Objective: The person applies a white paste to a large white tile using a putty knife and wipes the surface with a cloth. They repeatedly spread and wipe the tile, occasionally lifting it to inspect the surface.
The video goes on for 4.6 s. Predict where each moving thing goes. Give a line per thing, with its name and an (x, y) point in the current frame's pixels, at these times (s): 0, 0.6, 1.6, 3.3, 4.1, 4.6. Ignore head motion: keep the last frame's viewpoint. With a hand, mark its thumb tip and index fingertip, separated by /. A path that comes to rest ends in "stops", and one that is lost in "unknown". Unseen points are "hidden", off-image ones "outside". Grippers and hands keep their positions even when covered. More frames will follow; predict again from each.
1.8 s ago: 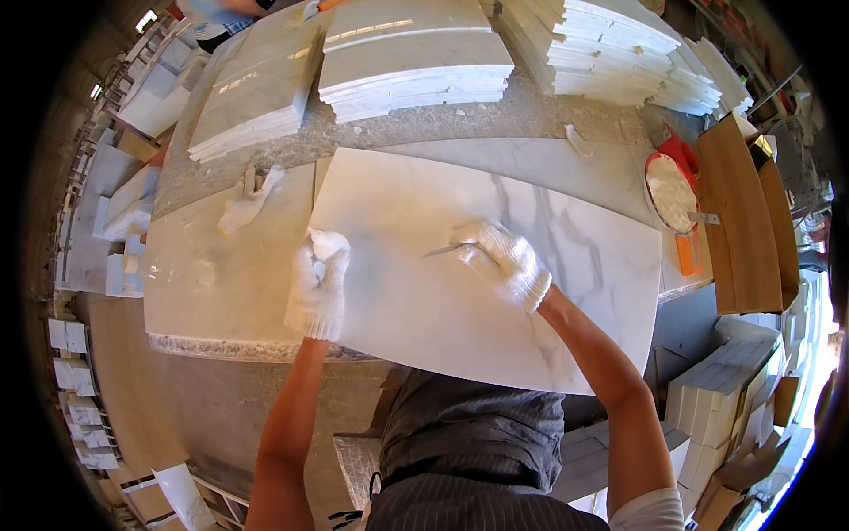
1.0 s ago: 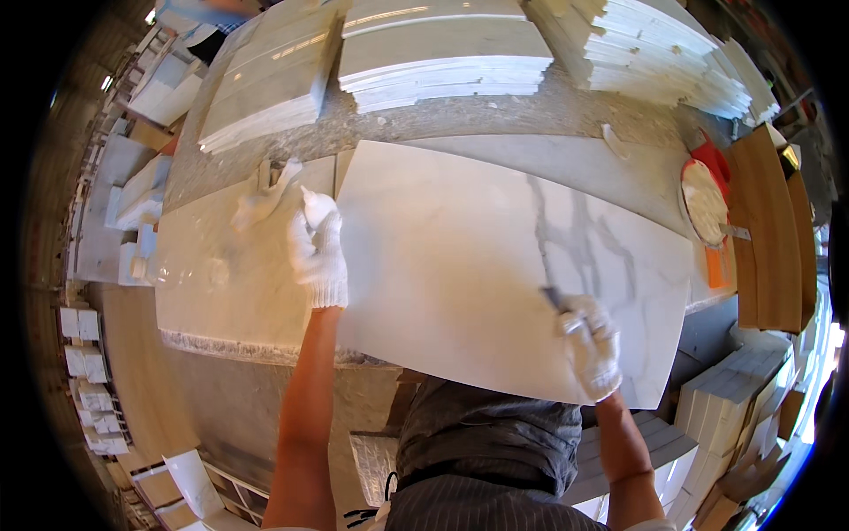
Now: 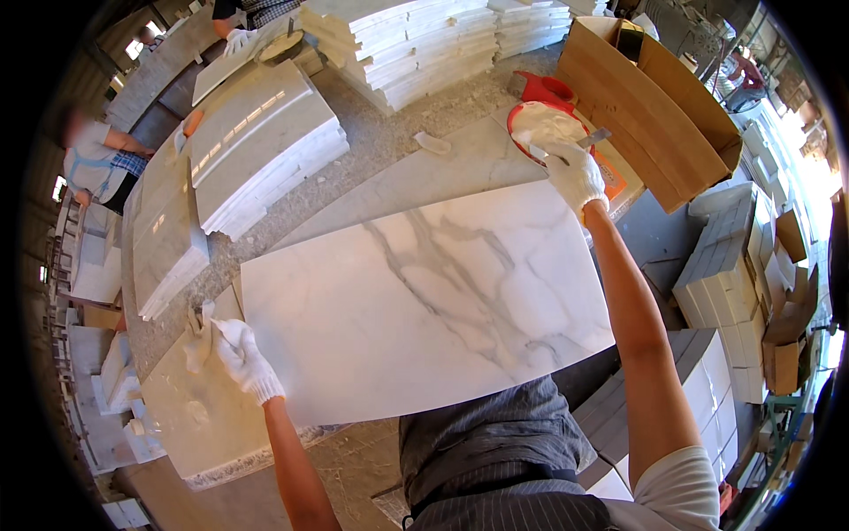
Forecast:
flat metal scraper blade: (547, 154) (546, 153) (363, 230) (265, 273) (265, 284) (257, 276)
left hand: (243, 333)/(221, 325) (246, 331)/(223, 325) (256, 325)/(244, 326) (245, 332)/(232, 333) stops
right hand: (554, 157)/(548, 150) (560, 159)/(552, 163) (380, 228)/(371, 228) (274, 274)/(274, 271) (275, 292)/(272, 278) (270, 288)/(266, 277)

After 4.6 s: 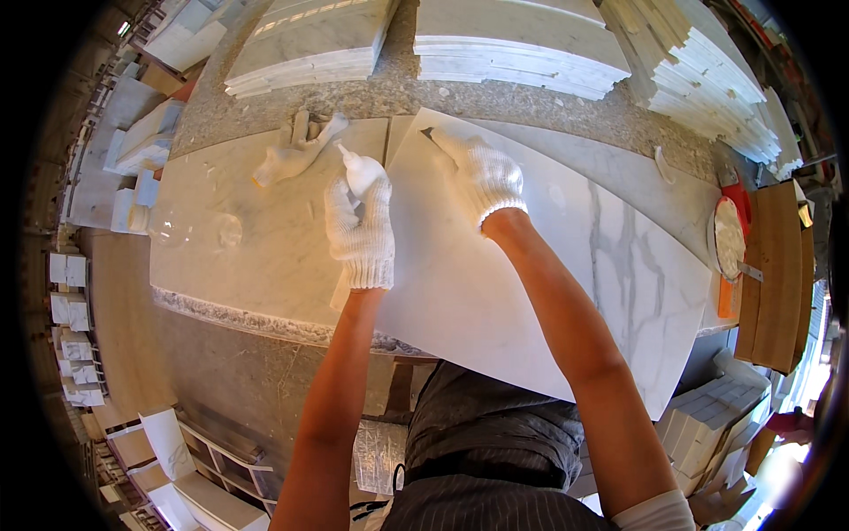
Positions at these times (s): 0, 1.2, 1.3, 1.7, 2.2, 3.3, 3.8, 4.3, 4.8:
flat metal scraper blade: (432, 135) (428, 133) (430, 132) (431, 133) (428, 130) (474, 272) stops
small white squeeze bottle: (361, 173) (355, 173) (360, 171) (359, 171) (359, 172) (374, 145) (381, 146) stops
left hand: (381, 182)/(358, 170) (378, 182)/(357, 173) (380, 181)/(360, 174) (380, 183)/(357, 172) (379, 182)/(360, 174) (363, 154)/(361, 137) (366, 154)/(365, 137) (368, 153)/(367, 140) (371, 155)/(373, 134)
right hand: (443, 159)/(439, 143) (437, 164)/(436, 151) (439, 163)/(439, 151) (440, 165)/(441, 154) (439, 162)/(438, 136) (487, 306)/(492, 273) stops

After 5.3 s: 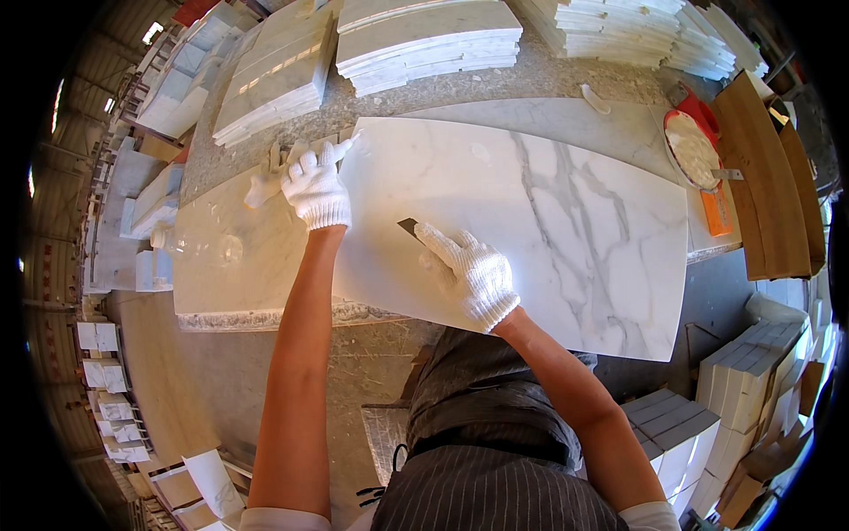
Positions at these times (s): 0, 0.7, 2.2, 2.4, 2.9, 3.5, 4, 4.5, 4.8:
flat metal scraper blade: (413, 230) (412, 229) (418, 228) (430, 232) (540, 247) (661, 304) (575, 188) (492, 150) (486, 145)
small white squeeze bottle: (333, 154) (333, 156) (261, 233) stops
left hand: (327, 163)/(326, 152) (325, 166)/(328, 156) (279, 235)/(251, 232) (282, 236)/(253, 232) (349, 263)/(324, 243) (514, 220)/(514, 171) (550, 364)/(578, 319) (365, 242)/(349, 215) (365, 243)/(350, 215)
right hand: (432, 257)/(427, 225) (430, 259)/(426, 227) (438, 262)/(431, 227) (444, 266)/(444, 231) (547, 281)/(542, 252) (655, 328)/(642, 319) (583, 223)/(577, 204) (506, 174)/(502, 154) (502, 170)/(495, 148)

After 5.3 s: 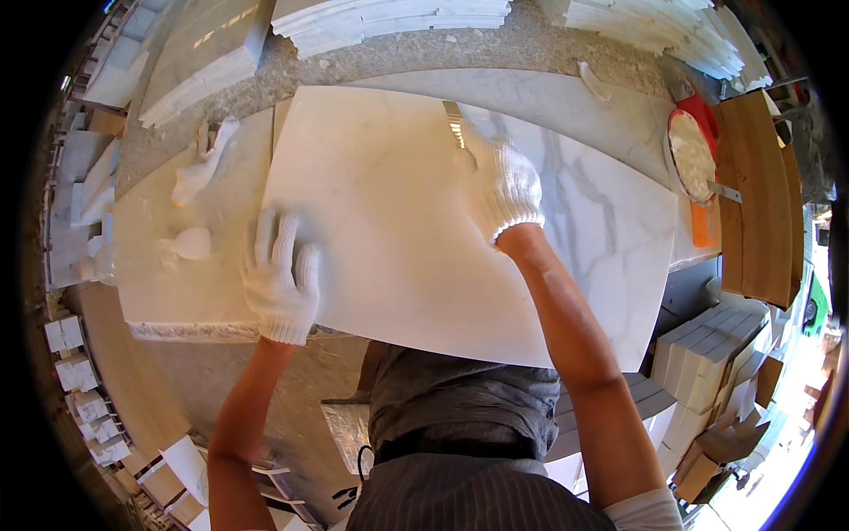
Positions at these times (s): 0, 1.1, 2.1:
flat metal scraper blade: (455, 125) (402, 121) (421, 127)
right hand: (465, 156)/(458, 129) (428, 141)/(416, 122) (463, 132)/(445, 117)

